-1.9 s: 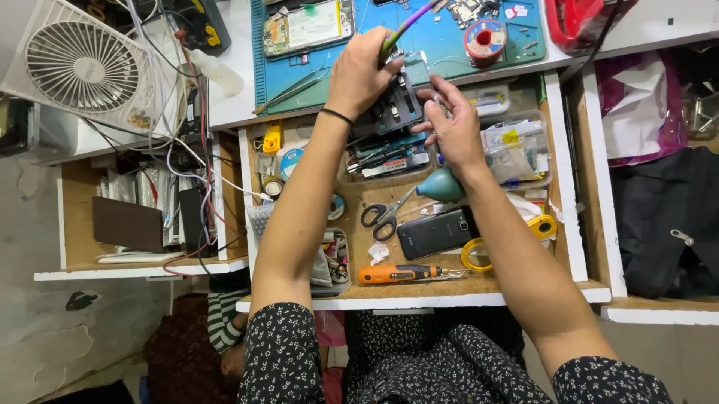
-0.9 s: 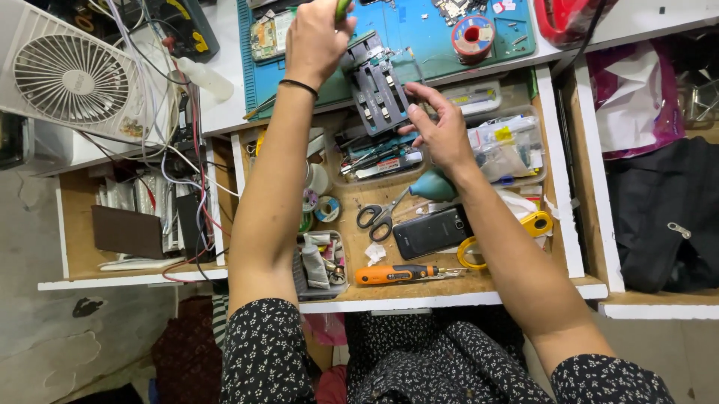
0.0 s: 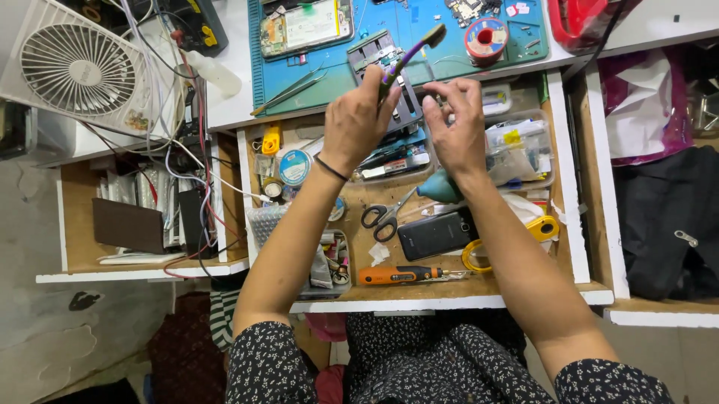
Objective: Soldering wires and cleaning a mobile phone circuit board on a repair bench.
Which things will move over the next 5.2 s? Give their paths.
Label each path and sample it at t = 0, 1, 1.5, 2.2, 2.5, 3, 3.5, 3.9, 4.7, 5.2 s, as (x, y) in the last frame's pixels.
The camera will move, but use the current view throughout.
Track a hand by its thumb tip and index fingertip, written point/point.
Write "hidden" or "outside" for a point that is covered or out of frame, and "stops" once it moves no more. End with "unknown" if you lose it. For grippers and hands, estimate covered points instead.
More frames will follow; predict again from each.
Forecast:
purple and green toothbrush: (408, 56) (439, 112) (438, 112) (433, 113) (429, 115) (428, 115) (429, 115) (432, 112) (433, 119) (490, 102)
small circuit board with flex cable: (402, 59) (402, 59) (402, 59) (402, 59) (402, 59) (402, 59) (402, 59) (382, 78) (351, 107) (382, 132)
grey circuit board holder clamp: (384, 79) (388, 82) (393, 88) stops
left hand: (396, 85)/(381, 85) (360, 33)/(356, 29) (383, 35)/(375, 40) (386, 32)/(378, 39) (391, 29)/(360, 12) (386, 29)/(368, 33) (386, 30)/(381, 27) (405, 19)/(401, 11) (354, 115)/(351, 115) (393, 143)/(388, 133)
right hand: (428, 102)/(425, 88) (421, 125)/(405, 107) (418, 129)/(397, 116) (417, 133)/(396, 114) (414, 136)/(393, 114) (415, 137)/(395, 114) (415, 137)/(394, 115) (418, 137)/(396, 111) (417, 139)/(401, 97) (452, 114)/(436, 102)

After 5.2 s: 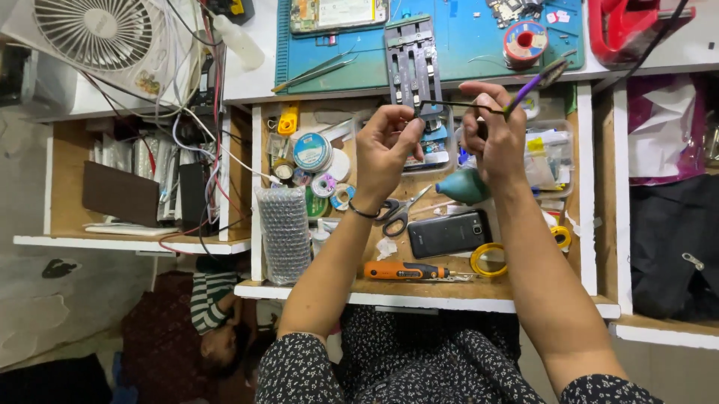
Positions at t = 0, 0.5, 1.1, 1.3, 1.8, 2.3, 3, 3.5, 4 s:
purple and green toothbrush: (526, 90) (475, 115) (473, 105) (461, 110) (459, 116) (328, 120) (358, 122) stops
small circuit board with flex cable: (418, 110) (410, 132) (412, 124) (413, 127) (415, 128) (387, 158) (411, 140) stops
left hand: (421, 123)/(415, 113) (414, 139)/(412, 121) (398, 122)/(402, 127) (400, 128)/(402, 135) (396, 112)/(385, 92) (329, 113)/(339, 118) (393, 132)/(394, 131) (392, 135)/(395, 132) (396, 137)/(397, 135)
right hand: (484, 99)/(467, 84) (433, 125)/(439, 141) (431, 120)/(439, 138) (423, 120)/(427, 140) (419, 130)/(426, 148) (402, 166)/(404, 175) (418, 130)/(420, 125) stops

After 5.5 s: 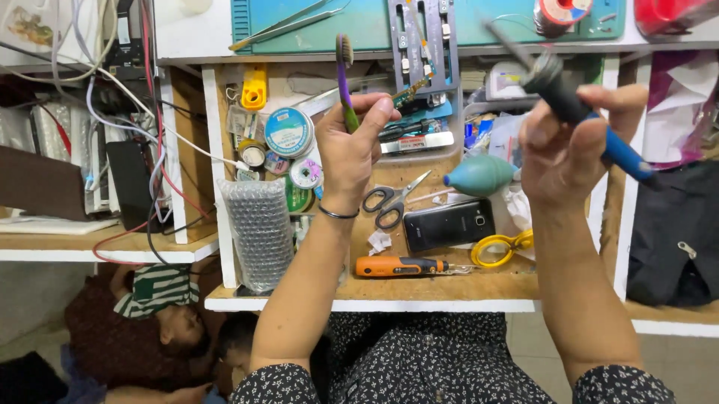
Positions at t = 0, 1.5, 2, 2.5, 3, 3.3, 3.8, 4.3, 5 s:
blue-handled soldering iron: (579, 112) (521, 164) (522, 164) stops
right hand: (599, 140)/(595, 103) (492, 154)/(506, 144) (494, 151)/(509, 143) (496, 153)/(511, 144) stops

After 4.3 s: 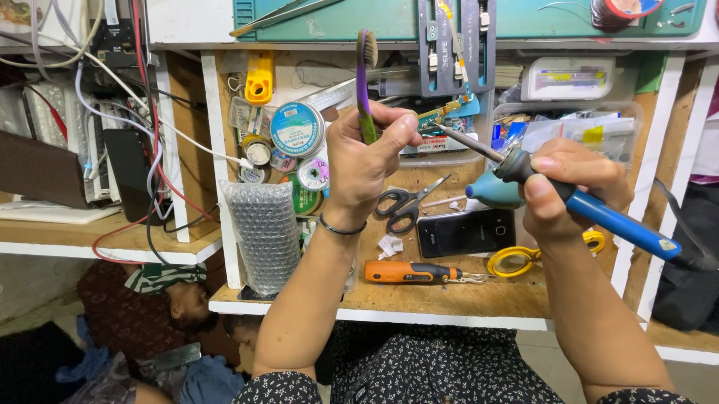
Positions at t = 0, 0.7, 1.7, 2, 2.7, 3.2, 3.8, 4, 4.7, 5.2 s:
blue-handled soldering iron: (568, 196) (569, 196) (582, 196) stops
right hand: (539, 180)/(554, 170) (539, 179)/(556, 170) (556, 181)/(574, 169) (554, 178)/(572, 169) (554, 178)/(569, 170) (551, 178)/(569, 170) (558, 182)/(576, 173) (557, 178)/(575, 169) stops

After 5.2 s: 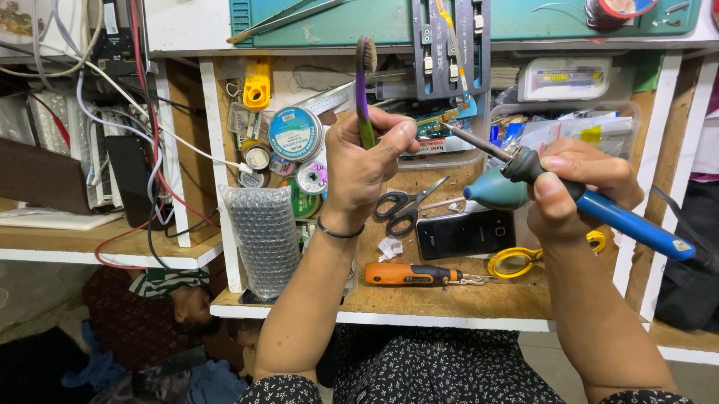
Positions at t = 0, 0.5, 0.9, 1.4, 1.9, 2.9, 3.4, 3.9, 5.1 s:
purple and green toothbrush: (362, 101) (362, 101) (362, 101) (362, 101) (363, 101) (362, 102) (361, 102) (362, 102) (328, 85)
small circuit board with flex cable: (436, 120) (436, 121) (436, 121) (436, 121) (437, 121) (437, 121) (436, 121) (438, 121) (409, 84)
blue-handled soldering iron: (575, 196) (576, 196) (578, 198) (578, 197) (577, 198) (578, 198) (578, 199) (578, 198) outside
left hand: (407, 130)/(404, 128) (408, 130)/(405, 128) (407, 131)/(404, 127) (407, 131)/(404, 127) (408, 130)/(405, 127) (407, 131)/(404, 127) (407, 131)/(404, 127) (408, 130)/(405, 127) (376, 97)/(376, 96)
right hand: (548, 178)/(565, 170) (548, 179)/(565, 171) (550, 181)/(568, 171) (549, 181)/(567, 172) (547, 181)/(567, 172) (549, 181)/(567, 172) (550, 182)/(567, 173) (550, 181)/(565, 172) outside

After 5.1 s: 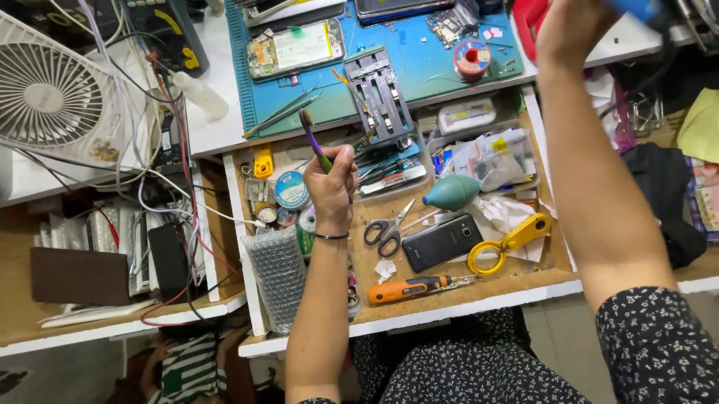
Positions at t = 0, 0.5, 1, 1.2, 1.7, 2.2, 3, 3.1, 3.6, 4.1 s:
purple and green toothbrush: (316, 146) (319, 150) (323, 156) (333, 155) (351, 156) (364, 148) (365, 147) (323, 144) (173, 102) (277, 129)
small circuit board with flex cable: (364, 139) (368, 148) (371, 153) (383, 154) (398, 168) (415, 140) (419, 137) (418, 138) (423, 136) (420, 130)
left hand: (346, 149)/(346, 149) (351, 154)/(352, 155) (355, 163)/(355, 164) (365, 164)/(364, 163) (379, 173)/(379, 174) (359, 166)/(372, 157) (366, 158)/(368, 155) (324, 156)/(333, 153) (222, 89)/(190, 100) (305, 142)/(299, 139)

